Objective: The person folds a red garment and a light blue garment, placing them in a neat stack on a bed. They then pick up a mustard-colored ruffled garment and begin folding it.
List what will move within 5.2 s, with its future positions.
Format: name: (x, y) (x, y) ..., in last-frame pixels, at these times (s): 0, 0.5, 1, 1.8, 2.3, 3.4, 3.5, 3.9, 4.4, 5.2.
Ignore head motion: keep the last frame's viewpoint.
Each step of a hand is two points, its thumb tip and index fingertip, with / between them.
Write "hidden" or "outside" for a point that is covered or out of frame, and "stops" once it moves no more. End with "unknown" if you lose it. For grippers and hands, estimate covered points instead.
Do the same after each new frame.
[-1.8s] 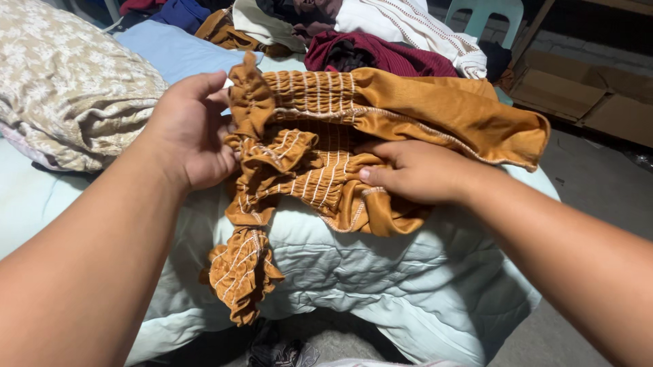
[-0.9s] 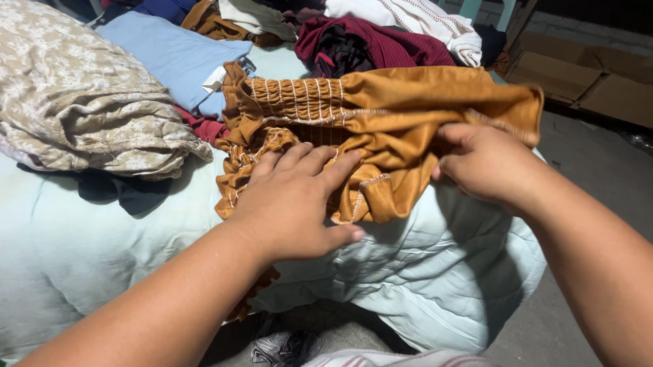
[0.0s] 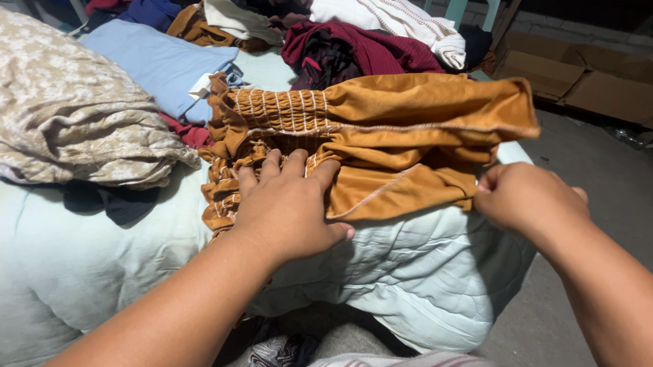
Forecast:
mustard ruffled smocked top: (357, 145) (358, 145) (355, 140) (353, 152) (366, 149) (342, 158) (342, 159) (348, 161) (342, 162) (331, 159)
left hand: (348, 237)/(333, 159) (350, 252)/(344, 163) (346, 251)/(355, 167) (338, 222)/(348, 183) (356, 139)/(343, 158) (291, 147)/(315, 140) (287, 150)/(309, 140) (293, 130)/(319, 132) (276, 131)/(302, 133) (273, 128)/(302, 136)
right hand: (475, 190)/(481, 192) (395, 200)/(408, 196) (453, 146)/(420, 121) (479, 177)/(485, 154) (476, 124)/(471, 118) (372, 165)/(379, 122) (393, 165)/(403, 129) (465, 129)/(490, 104) (425, 133)/(439, 107) (367, 175)/(370, 99)

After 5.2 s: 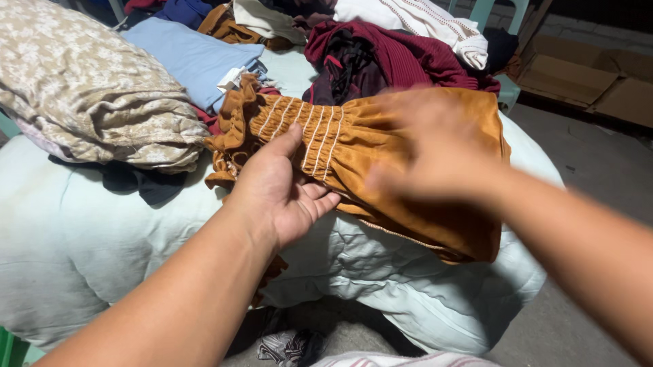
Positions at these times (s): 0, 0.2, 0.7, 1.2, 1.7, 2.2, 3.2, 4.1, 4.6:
mustard ruffled smocked top: (352, 153) (358, 152) (367, 135) (365, 145) (364, 145) (365, 159) (369, 156) (346, 164) (366, 190)
left hand: (298, 121)/(325, 130) (291, 107)/(316, 129) (292, 106)/(318, 124) (309, 117)/(342, 122) (298, 112)/(341, 118) (305, 145)/(323, 148) (323, 206)/(355, 167) (271, 157)/(245, 137) (273, 93)/(267, 107)
right hand: (385, 172)/(393, 97) (408, 208)/(378, 118) (488, 129)/(456, 105) (406, 229)/(406, 194) (527, 127)/(554, 116) (505, 206)/(543, 158) (458, 196)/(423, 167) (362, 175)/(354, 135) (292, 158)/(276, 42)

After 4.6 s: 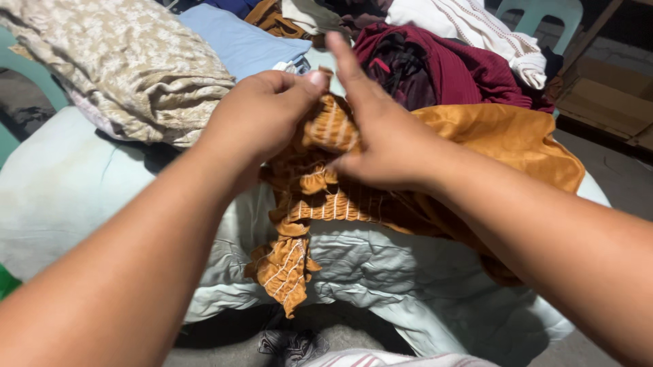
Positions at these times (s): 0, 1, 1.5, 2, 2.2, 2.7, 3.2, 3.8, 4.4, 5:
mustard ruffled smocked top: (408, 199) (413, 144) (414, 164) (433, 158) (448, 173) (433, 174) (420, 176) (381, 188) (399, 194) (395, 193)
left hand: (331, 91)/(318, 105) (242, 205)/(259, 228) (271, 206)/(254, 249) (323, 174)/(278, 135) (316, 175)/(269, 123) (282, 145)/(255, 113) (295, 172)/(282, 97) (355, 60)/(373, 99) (347, 107)/(341, 109) (364, 139)/(369, 118)
right hand: (336, 158)/(340, 42) (340, 185)/(310, 153) (348, 245)/(304, 204) (363, 188)/(344, 130) (391, 158)/(382, 120) (367, 134)/(361, 101) (362, 136)/(357, 115) (369, 113)/(385, 89) (398, 166)/(414, 113) (392, 160)/(414, 109)

